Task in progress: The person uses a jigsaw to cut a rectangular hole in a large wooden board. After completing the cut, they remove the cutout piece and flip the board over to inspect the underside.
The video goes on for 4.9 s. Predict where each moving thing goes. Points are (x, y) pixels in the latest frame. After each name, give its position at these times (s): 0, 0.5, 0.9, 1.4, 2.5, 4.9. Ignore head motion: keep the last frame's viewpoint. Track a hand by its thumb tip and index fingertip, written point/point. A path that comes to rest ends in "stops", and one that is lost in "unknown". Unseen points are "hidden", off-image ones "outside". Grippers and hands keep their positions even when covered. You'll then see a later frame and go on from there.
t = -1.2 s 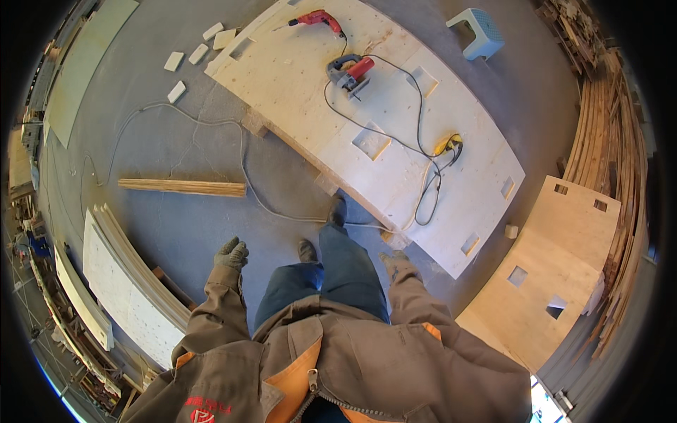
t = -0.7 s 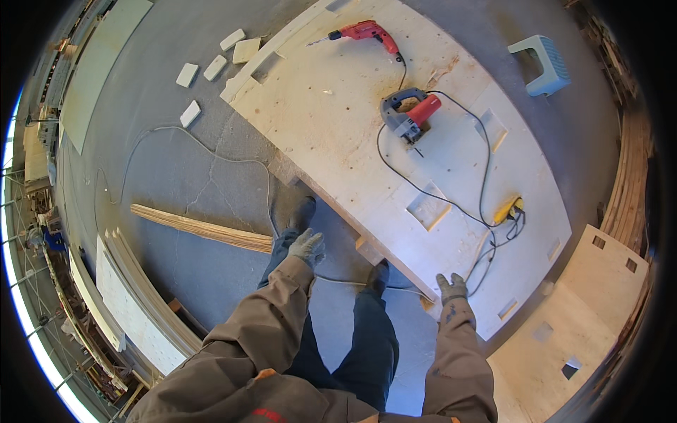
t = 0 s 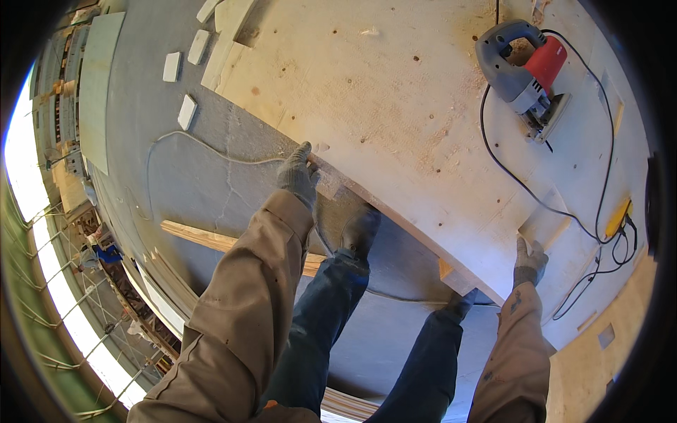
large pale plywood board with rectangular cutouts: (492, 159) (489, 156) (486, 154) (489, 153) (492, 158) (539, 181)
left hand: (309, 144)/(312, 146) (311, 132)/(319, 132) (357, 170)/(361, 169) (364, 177)/(363, 174) (372, 182)/(368, 178) (363, 179)/(367, 168)
right hand: (523, 243)/(538, 248) (519, 228)/(529, 226) (518, 224)/(525, 221) (518, 224)/(526, 223) (519, 227)/(531, 229) (508, 250)/(531, 241)

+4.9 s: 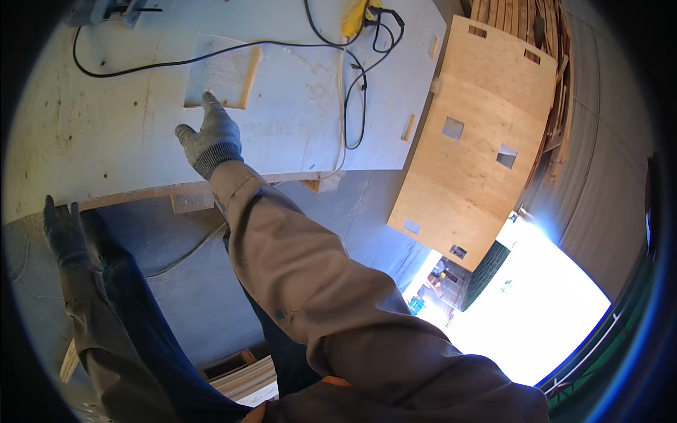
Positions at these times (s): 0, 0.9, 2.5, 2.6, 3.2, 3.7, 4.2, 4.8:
large pale plywood board with rectangular cutouts: (217, 48) (225, 96) (214, 92) (214, 96) (164, 108) (189, 31) stops
left hand: (55, 210)/(55, 197) (58, 226)/(54, 222) (66, 219)/(68, 215) (61, 215)/(68, 208) unknown
right hand: (183, 136)/(213, 104) (366, 160)/(359, 160) (365, 165)/(358, 163) (366, 164)/(358, 161) (372, 165)/(364, 164) (374, 183)/(365, 184) (324, 199)/(323, 197) (345, 246)/(343, 230)

